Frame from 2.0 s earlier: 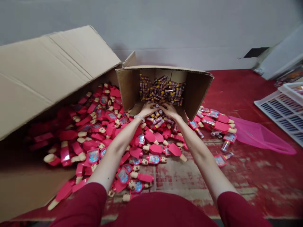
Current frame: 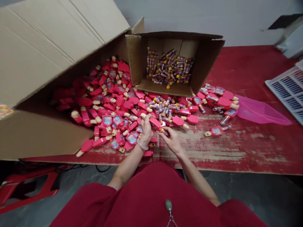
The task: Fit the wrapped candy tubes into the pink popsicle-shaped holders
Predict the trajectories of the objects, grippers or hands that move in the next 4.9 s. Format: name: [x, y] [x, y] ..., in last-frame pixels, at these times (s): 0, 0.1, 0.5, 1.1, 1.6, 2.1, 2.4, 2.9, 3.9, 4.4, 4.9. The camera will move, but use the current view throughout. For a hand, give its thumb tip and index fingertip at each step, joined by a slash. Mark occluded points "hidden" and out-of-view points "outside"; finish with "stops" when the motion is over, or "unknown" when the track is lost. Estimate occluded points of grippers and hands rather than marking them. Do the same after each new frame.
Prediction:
pink popsicle-shaped holder: [154, 122] [154, 122] [152, 128] [160, 129] [183, 120] [204, 112] stops
wrapped candy tube: [164, 132] [164, 132] [161, 139] [167, 143] [183, 129] [196, 117] stops
pink popsicle-shaped holder: hidden hidden hidden hidden hidden [151, 128] [155, 133] [153, 144] [161, 140] [162, 148] [192, 126]
wrapped candy tube: hidden hidden hidden hidden hidden [167, 124] [167, 133] [167, 145] [174, 141] [172, 152] [193, 123]
left hand: [149, 113]/[150, 118] [148, 113]/[149, 119] [149, 117]/[148, 123] [157, 121]/[157, 122] [158, 134]/[159, 131] [156, 128]/[154, 127] [159, 139]/[158, 133] [159, 149]/[155, 147] [165, 146]/[159, 145] [159, 143]/[162, 145] [153, 138]/[153, 135]
right hand: [159, 133]/[159, 128] [159, 133]/[159, 128] [157, 135]/[156, 138] [168, 134]/[166, 141] [183, 113]/[183, 111] [165, 124]/[167, 124] [165, 135]/[165, 130] [165, 145]/[161, 140] [173, 138]/[173, 141] [164, 158]/[173, 156] [188, 110]/[188, 112]

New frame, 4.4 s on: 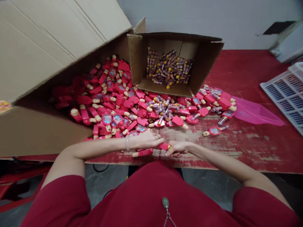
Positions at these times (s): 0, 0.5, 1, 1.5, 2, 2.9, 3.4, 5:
pink popsicle-shaped holder: [163, 146] [192, 125] [218, 106] stops
wrapped candy tube: [173, 149] [193, 122] [207, 103] [207, 103] [207, 103] [207, 103] [207, 103] hidden
pink popsicle-shaped holder: hidden hidden [141, 121] [150, 126] [153, 139] [158, 138] [162, 135] [214, 100]
wrapped candy tube: hidden hidden [167, 120] [163, 127] [165, 138] [169, 139] [176, 138] [203, 100]
left hand: [160, 141]/[162, 143] [153, 137]/[153, 134] [144, 123]/[147, 118] [156, 133]/[156, 122] [159, 137]/[146, 141] [163, 143]/[162, 142] [154, 140]/[154, 130] [143, 114]/[147, 122]
right hand: [165, 156]/[172, 154] [187, 110]/[187, 111] [166, 122]/[168, 120] [160, 130]/[159, 125] [162, 140]/[159, 139] [164, 144]/[161, 140] [171, 137]/[172, 138] [158, 131]/[155, 138]

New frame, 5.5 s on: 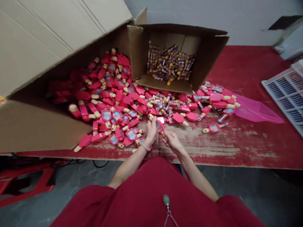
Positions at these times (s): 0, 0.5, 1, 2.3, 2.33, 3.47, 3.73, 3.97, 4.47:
pink popsicle-shaped holder: [159, 125] [205, 125] stops
wrapped candy tube: [166, 137] [183, 129] [200, 120] stops
pink popsicle-shaped holder: [160, 120] [161, 122] [157, 124] [163, 148] [163, 149] [219, 103] [218, 106] hidden hidden
wrapped candy tube: hidden [178, 108] [171, 122] [175, 150] [175, 152] hidden hidden hidden hidden
pink popsicle-shaped holder: [178, 118] [178, 118] [178, 118] [178, 118] [178, 118] [180, 122] [170, 133] [161, 129] [157, 123]
wrapped candy tube: hidden hidden hidden hidden hidden hidden [171, 114] [166, 118] [169, 130]
left hand: [154, 117]/[156, 124] [159, 128]/[159, 123] [158, 125]/[158, 126] [157, 146]/[160, 145] [156, 146]/[161, 146] [182, 124]/[186, 119] [172, 133]/[173, 130] [164, 130]/[165, 127] [150, 110]/[154, 115]
right hand: [162, 132]/[161, 138] [177, 107]/[177, 106] [169, 122]/[172, 120] [168, 147]/[171, 152] [168, 147]/[171, 152] [213, 105]/[213, 103] [170, 114]/[170, 114] [164, 117]/[166, 116] [166, 131]/[163, 125]

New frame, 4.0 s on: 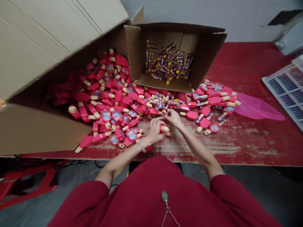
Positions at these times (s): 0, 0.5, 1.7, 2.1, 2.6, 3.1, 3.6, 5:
pink popsicle-shaped holder: [160, 128] [155, 122] [203, 97] [200, 93] [248, 83] [265, 82] stops
wrapped candy tube: [166, 116] [167, 129] [206, 108] [197, 105] [229, 85] [256, 77] stops
pink popsicle-shaped holder: hidden [161, 131] [161, 132] [163, 134] [157, 131] [150, 130] [145, 125] [152, 133]
wrapped candy tube: hidden hidden hidden hidden hidden hidden [155, 102] [164, 138]
left hand: [164, 129]/[165, 125] [149, 109]/[153, 113] [165, 136]/[167, 128] [165, 136]/[166, 133] [159, 126]/[158, 124] [151, 125]/[150, 124] [143, 115]/[144, 119] [147, 122]/[149, 127]
right hand: [164, 116]/[166, 114] [166, 130]/[163, 123] [205, 106]/[204, 107] [195, 100]/[197, 100] [217, 89]/[212, 89] unknown

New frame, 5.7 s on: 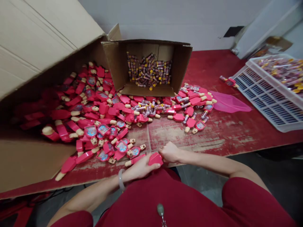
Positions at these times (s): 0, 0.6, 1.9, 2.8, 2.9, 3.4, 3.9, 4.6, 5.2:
pink popsicle-shaped holder: [155, 160] [155, 150] [154, 153] [155, 148] [154, 149] [169, 133] [195, 101] hidden hidden
wrapped candy tube: [165, 155] [164, 148] [165, 147] [165, 148] [165, 146] [180, 134] hidden hidden hidden
pink popsicle-shaped holder: [178, 117] [178, 117] [178, 117] [178, 117] [178, 117] [178, 117] [178, 116] [156, 132] [150, 141]
wrapped candy tube: hidden hidden hidden hidden hidden hidden hidden [173, 109] [163, 139]
left hand: [160, 164]/[157, 162] [160, 156]/[155, 153] [157, 150]/[155, 161] [157, 155]/[154, 152] [158, 153]/[155, 156] [164, 141]/[164, 129] [176, 124]/[179, 118] [159, 135]/[156, 132] [154, 141]/[151, 139]
right hand: [162, 157]/[162, 154] [161, 148]/[162, 147] [161, 141]/[162, 144] [163, 149]/[163, 148] [164, 145]/[163, 144] [176, 137]/[177, 136] [191, 107]/[196, 101] [172, 110]/[174, 102] [162, 141]/[157, 136]

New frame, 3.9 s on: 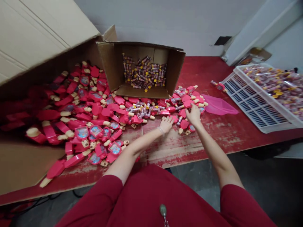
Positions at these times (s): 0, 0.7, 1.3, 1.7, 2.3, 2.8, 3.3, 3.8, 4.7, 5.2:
pink popsicle-shaped holder: [173, 119] [151, 134] [145, 143] [140, 149] [144, 172] [144, 171] [148, 161] [152, 145] [153, 155] [186, 99]
wrapped candy tube: hidden [168, 111] [158, 141] [155, 148] [159, 170] [158, 169] [160, 156] [163, 143] [163, 155] [176, 99]
left hand: [171, 126]/[174, 120] [154, 137]/[151, 134] [149, 142]/[146, 141] [145, 151]/[143, 149] [149, 171]/[148, 176] [149, 172]/[147, 171] [153, 159]/[151, 164] [156, 152]/[152, 147] [151, 160]/[152, 154] [148, 145]/[149, 138]
right hand: [185, 110]/[190, 103] [167, 112]/[168, 105] [157, 143]/[152, 138] [152, 151]/[149, 147] [153, 176]/[154, 170] [153, 173]/[153, 166] [156, 156]/[157, 155] [160, 144]/[160, 143] [159, 162]/[163, 160] [175, 105]/[177, 106]

